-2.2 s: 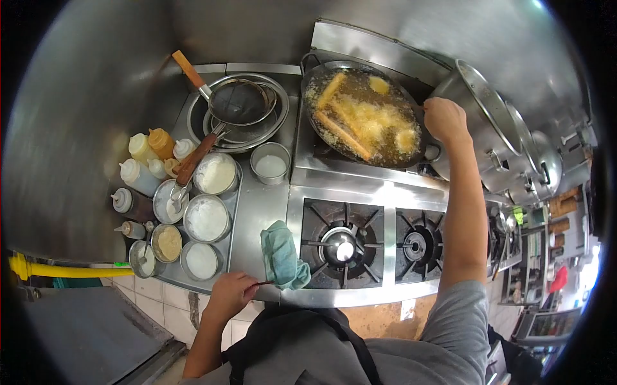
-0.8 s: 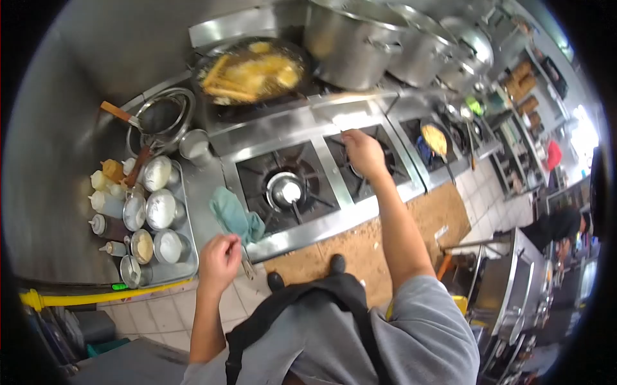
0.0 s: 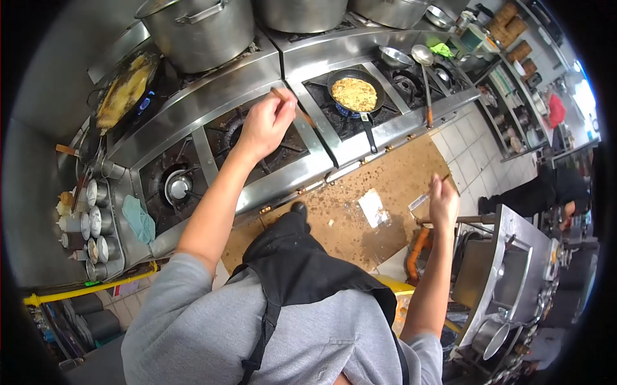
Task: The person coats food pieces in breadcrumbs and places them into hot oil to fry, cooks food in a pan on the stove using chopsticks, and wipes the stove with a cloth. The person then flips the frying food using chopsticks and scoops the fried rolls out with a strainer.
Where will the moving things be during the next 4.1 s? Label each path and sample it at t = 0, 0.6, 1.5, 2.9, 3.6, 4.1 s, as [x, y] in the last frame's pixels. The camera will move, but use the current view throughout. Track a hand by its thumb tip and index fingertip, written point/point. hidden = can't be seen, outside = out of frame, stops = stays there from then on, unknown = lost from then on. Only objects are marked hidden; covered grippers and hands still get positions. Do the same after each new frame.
wooden chopstick: [294, 107] [345, 66] [347, 74] [351, 96] [363, 103] [349, 95]
wooden chopstick: [444, 179] [374, 72] [375, 67] [379, 84] [391, 87] [372, 82]
left hand: [293, 101]/[291, 104] [343, 64]/[344, 64] [346, 73]/[344, 72] [351, 95]/[349, 93] [363, 104]/[361, 102] [348, 98]/[346, 95]
right hand: [433, 176]/[431, 179] [377, 71]/[377, 70] [377, 65]/[373, 67] [382, 81]/[381, 86] [392, 85]/[390, 88] [376, 79]/[375, 85]

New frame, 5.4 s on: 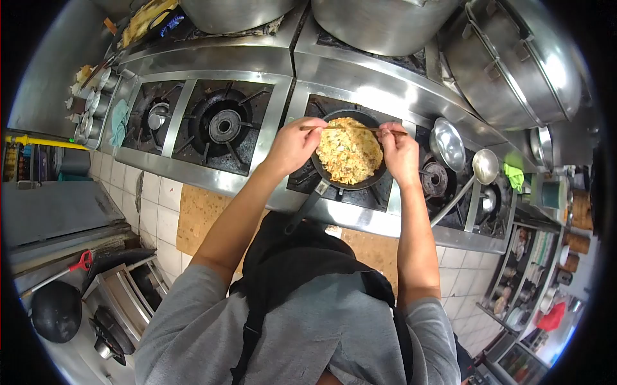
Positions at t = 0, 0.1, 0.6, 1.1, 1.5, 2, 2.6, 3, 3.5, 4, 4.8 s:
wooden chopstick: [323, 128] [332, 126] [345, 138] [349, 156] [329, 167] [315, 171] [342, 136] [354, 128] [353, 145] [345, 147] [336, 175]
wooden chopstick: [382, 130] [379, 129] [395, 148] [397, 165] [380, 177] [358, 180] [381, 148] [391, 141] [399, 161] [387, 155] [392, 185]
left hand: [319, 129]/[323, 124] [325, 125]/[329, 121] [341, 138]/[346, 135] [343, 154]/[347, 151] [325, 170]/[329, 166] [310, 168]/[315, 162] [336, 133]/[340, 129] [348, 126]/[351, 123] [348, 146]/[353, 142] [336, 147]/[341, 142] [332, 178]/[337, 174]
right hand: [385, 128]/[381, 131] [383, 128]/[381, 129] [402, 147]/[399, 146] [403, 165]/[402, 162] [387, 179]/[385, 178] [367, 187]/[366, 182] [386, 149]/[383, 145] [398, 143]/[397, 140] [406, 163]/[404, 159] [395, 158]/[394, 152] [395, 188]/[394, 183]

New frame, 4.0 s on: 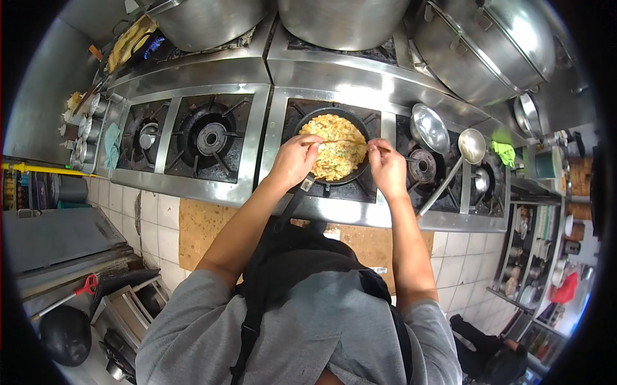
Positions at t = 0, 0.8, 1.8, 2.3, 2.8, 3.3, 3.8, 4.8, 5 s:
wooden chopstick: [323, 142] [316, 169] [290, 155] [311, 142] [316, 148] [305, 162] [321, 141] [357, 156] [279, 154]
wooden chopstick: [365, 144] [373, 172] [342, 155] [357, 144] [372, 154] [350, 164] [363, 144] [370, 154] [284, 150]
left hand: [314, 143]/[319, 138] [312, 172]/[317, 168] [286, 156]/[290, 150] [306, 144]/[310, 139] [310, 149]/[314, 144] [298, 162]/[302, 158] [316, 143]/[321, 137] [332, 164]/[337, 157] [261, 171]/[264, 164]
right hand: [373, 146]/[372, 141] [377, 174]/[375, 170] [349, 161]/[346, 155] [361, 150]/[359, 146] [370, 149]/[369, 146] [358, 169]/[357, 164] [368, 146]/[367, 143] [414, 195]/[420, 196] [414, 216]/[422, 223]

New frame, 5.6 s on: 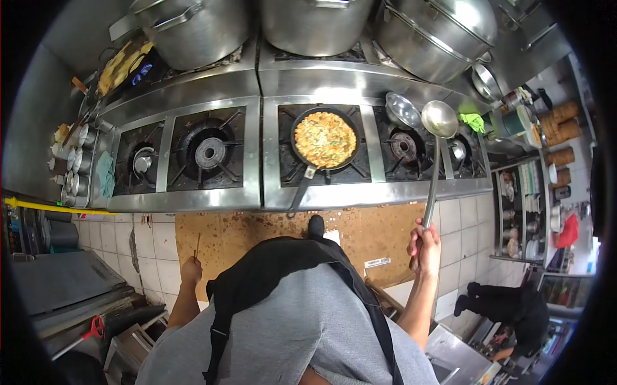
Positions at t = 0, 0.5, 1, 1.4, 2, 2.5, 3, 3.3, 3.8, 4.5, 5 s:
wooden chopstick: [198, 246] [180, 254] [175, 262] [171, 269] [143, 265] [135, 258] [136, 264] [145, 263] [165, 262] [163, 274] [165, 270]
wooden chopstick: [199, 244] [181, 251] [176, 259] [172, 267] [142, 262] [135, 255] [137, 261] [146, 262] [168, 258] [166, 268] [168, 267]
long steel ladle with wooden handle: [434, 183] [356, 202] [428, 164] [292, 197] [105, 94] [106, 97] [91, 123] [123, 171] [309, 196] [322, 193] [327, 216]
left hand: [196, 256]/[197, 260] [181, 259]/[184, 261] [174, 270]/[176, 273] [171, 271]/[172, 272] [142, 273]/[146, 275] [134, 268]/[138, 270] [136, 266]/[140, 269] [145, 266]/[149, 269] [166, 265]/[168, 268] [164, 276]/[168, 279] [166, 273]/[169, 276]
right hand: [421, 225]/[418, 218] [337, 264]/[341, 258] [385, 275]/[403, 263] [284, 267]/[280, 260] [104, 123]/[108, 124] [102, 124]/[107, 123] [83, 159]/[86, 161] [122, 237]/[124, 232] [287, 260]/[287, 255] [300, 255]/[300, 252] [304, 286]/[305, 280]

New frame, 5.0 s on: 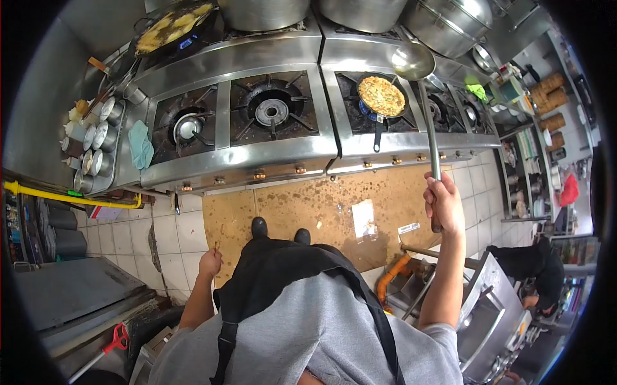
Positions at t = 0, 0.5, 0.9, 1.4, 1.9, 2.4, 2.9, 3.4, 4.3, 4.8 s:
wooden chopstick: [215, 246] [214, 245] [212, 251] [216, 246] [220, 238] [197, 252] [150, 240] [122, 237] [132, 244] [136, 251]
wooden chopstick: [219, 242] [217, 239] [216, 244] [219, 241] [222, 232] [197, 248] [150, 236] [120, 230] [133, 241] [136, 248]
long steel ladle with wooden handle: [429, 125] [436, 113] [422, 101] [438, 100] [477, 71] [338, 143] [138, 126] [115, 85] [116, 94] [116, 94]
teal cloth: [140, 144] [140, 144] [140, 144] [140, 144] [140, 144] [140, 144] [140, 144] [140, 144] [124, 127] [124, 117]
left hand: [217, 249]/[219, 253] [216, 249]/[217, 252] [214, 255]/[216, 260] [218, 249]/[220, 253] [217, 245]/[218, 248] [197, 256]/[198, 258] [151, 246]/[154, 249] [123, 248]/[126, 248] [131, 252]/[135, 253] [135, 258]/[140, 260]
right hand: [432, 176]/[426, 175] [435, 155]/[433, 158] [422, 139]/[420, 142] [436, 148]/[436, 148] [463, 147]/[463, 144] [341, 202]/[345, 207] [152, 160]/[158, 164] [120, 101]/[123, 90] [123, 125]/[119, 113] [122, 126]/[121, 111]

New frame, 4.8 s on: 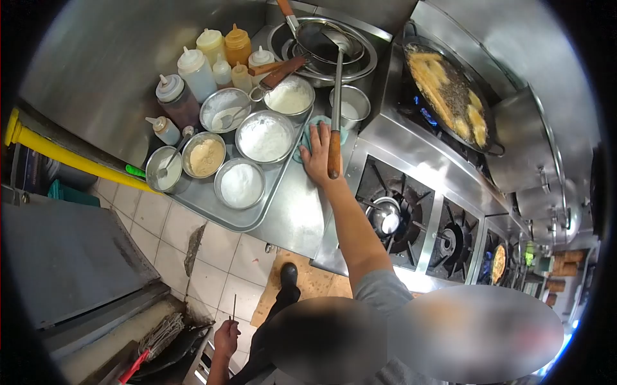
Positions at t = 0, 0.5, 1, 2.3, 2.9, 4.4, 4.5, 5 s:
wooden chopstick: [234, 310] [245, 296] [250, 292] [299, 276] [448, 256] [346, 204] [348, 202] [349, 200]
wooden chopstick: [234, 306] [247, 292] [252, 288] [303, 272] [464, 248] [449, 74] [449, 77] [455, 77]
teal cloth: [318, 138] [323, 193] [315, 256] [456, 322] [427, 255] stops
left hand: [235, 322]/[237, 322] [243, 310]/[244, 310] [247, 307]/[248, 305] [295, 287]/[291, 283] [438, 267]/[437, 260] [346, 206]/[345, 203] stops
right hand: [302, 145]/[314, 121] [328, 194]/[334, 180] [322, 256]/[327, 237] [468, 316]/[469, 316] [457, 252]/[449, 249] [460, 80]/[454, 76] [459, 83]/[454, 79] [463, 84]/[460, 80]

